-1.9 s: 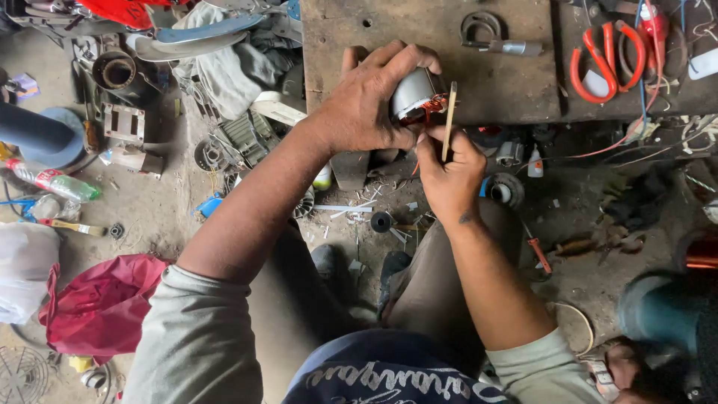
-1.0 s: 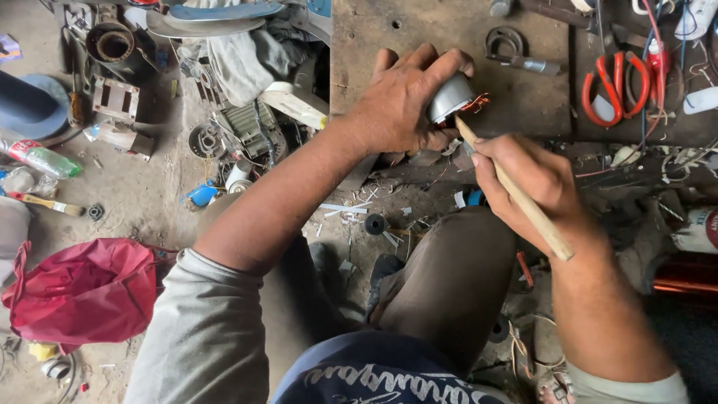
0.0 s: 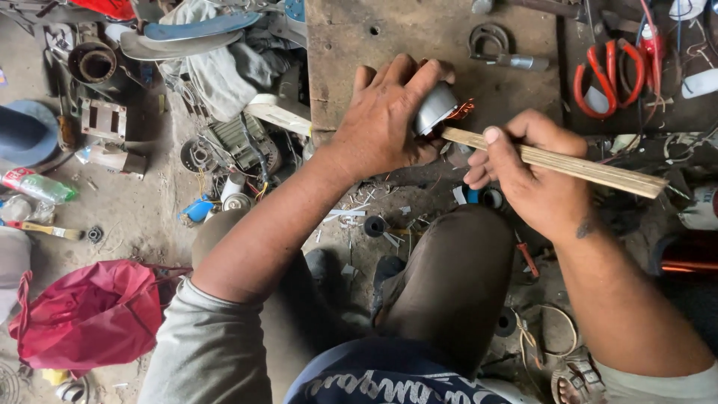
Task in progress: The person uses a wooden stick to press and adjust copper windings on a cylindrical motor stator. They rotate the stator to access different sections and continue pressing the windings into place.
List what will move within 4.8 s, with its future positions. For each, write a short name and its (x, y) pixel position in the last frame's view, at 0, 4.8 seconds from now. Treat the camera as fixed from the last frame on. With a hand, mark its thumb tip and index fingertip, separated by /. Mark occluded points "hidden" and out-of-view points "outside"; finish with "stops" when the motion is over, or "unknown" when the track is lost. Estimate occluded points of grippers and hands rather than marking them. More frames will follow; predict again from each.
flat wooden stick: (552, 162) (463, 179)
right hand: (487, 132)/(495, 153) (479, 190)/(480, 167)

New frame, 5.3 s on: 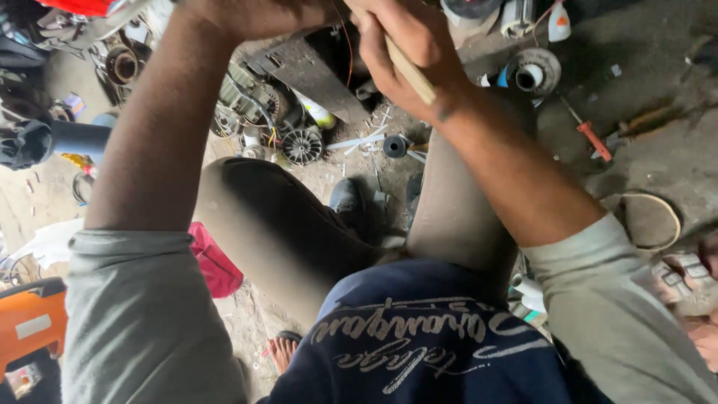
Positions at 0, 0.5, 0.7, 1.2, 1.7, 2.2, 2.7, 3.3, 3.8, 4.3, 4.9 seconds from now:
flat wooden stick: (393, 50) outside outside outside outside outside outside stops
red-handled scissors: hidden outside outside outside outside outside outside outside (356, 33) (360, 39) outside

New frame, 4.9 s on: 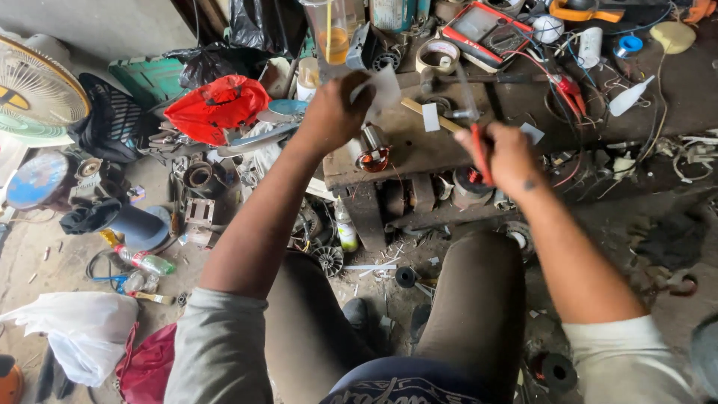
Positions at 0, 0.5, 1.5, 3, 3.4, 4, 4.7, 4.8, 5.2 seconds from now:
metal motor stator with copper windings: (370, 148) (370, 148) (370, 148) (370, 148) (370, 148) (370, 148) (370, 148) (370, 148) (361, 120)
white insulation paper sheet: (379, 90) (413, 69) stops
red-handled scissors: (476, 135) (538, 71) stops
small white paper strip: (431, 117) (430, 155) hidden hidden hidden hidden (428, 162) (417, 144) (410, 136)
left hand: (384, 99)/(386, 80) (387, 197)/(393, 195) (327, 275)/(323, 258) (303, 332)/(296, 325) (304, 330)/(296, 328) (310, 323)/(309, 317) (349, 150)/(337, 122) (373, 153)/(348, 94) (389, 148)/(371, 95)
right hand: (461, 136)/(474, 151) (428, 178)/(430, 162) (349, 233)/(339, 221) unknown

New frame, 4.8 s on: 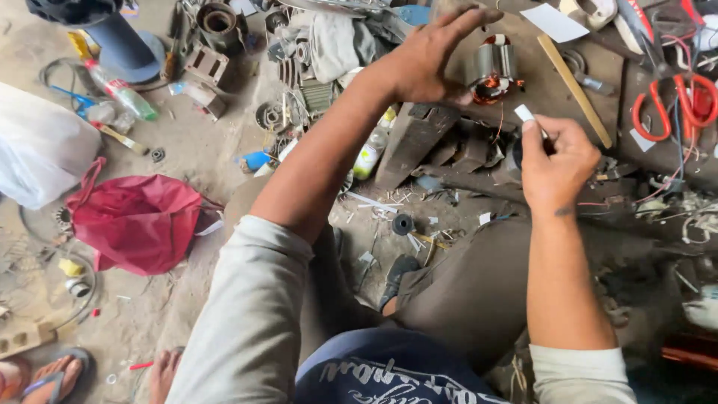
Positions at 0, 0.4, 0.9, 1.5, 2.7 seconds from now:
small white paper strip: (525, 114) (514, 102) (518, 102) hidden (499, 94)
left hand: (474, 103)/(495, 17) (487, 105)/(507, 32) (496, 109)/(517, 33) (491, 115)/(515, 34) (492, 115)/(521, 35)
right hand: (534, 123)/(536, 121) (515, 105)/(518, 110) (519, 104)/(519, 107) (510, 96)/(508, 102) (503, 112)/(500, 97)

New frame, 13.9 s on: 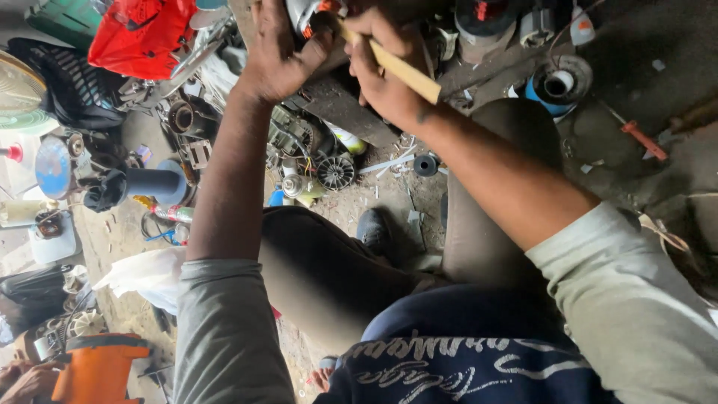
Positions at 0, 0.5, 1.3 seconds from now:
metal motor stator with copper windings: (313, 13) (313, 0) (297, 0)
flat wooden stick: (388, 62) (415, 85) outside
left hand: (327, 31)/outside (330, 36)/outside (328, 49)/outside
right hand: (351, 35)/(346, 30) (398, 59)/(390, 60) (355, 59)/(334, 23)

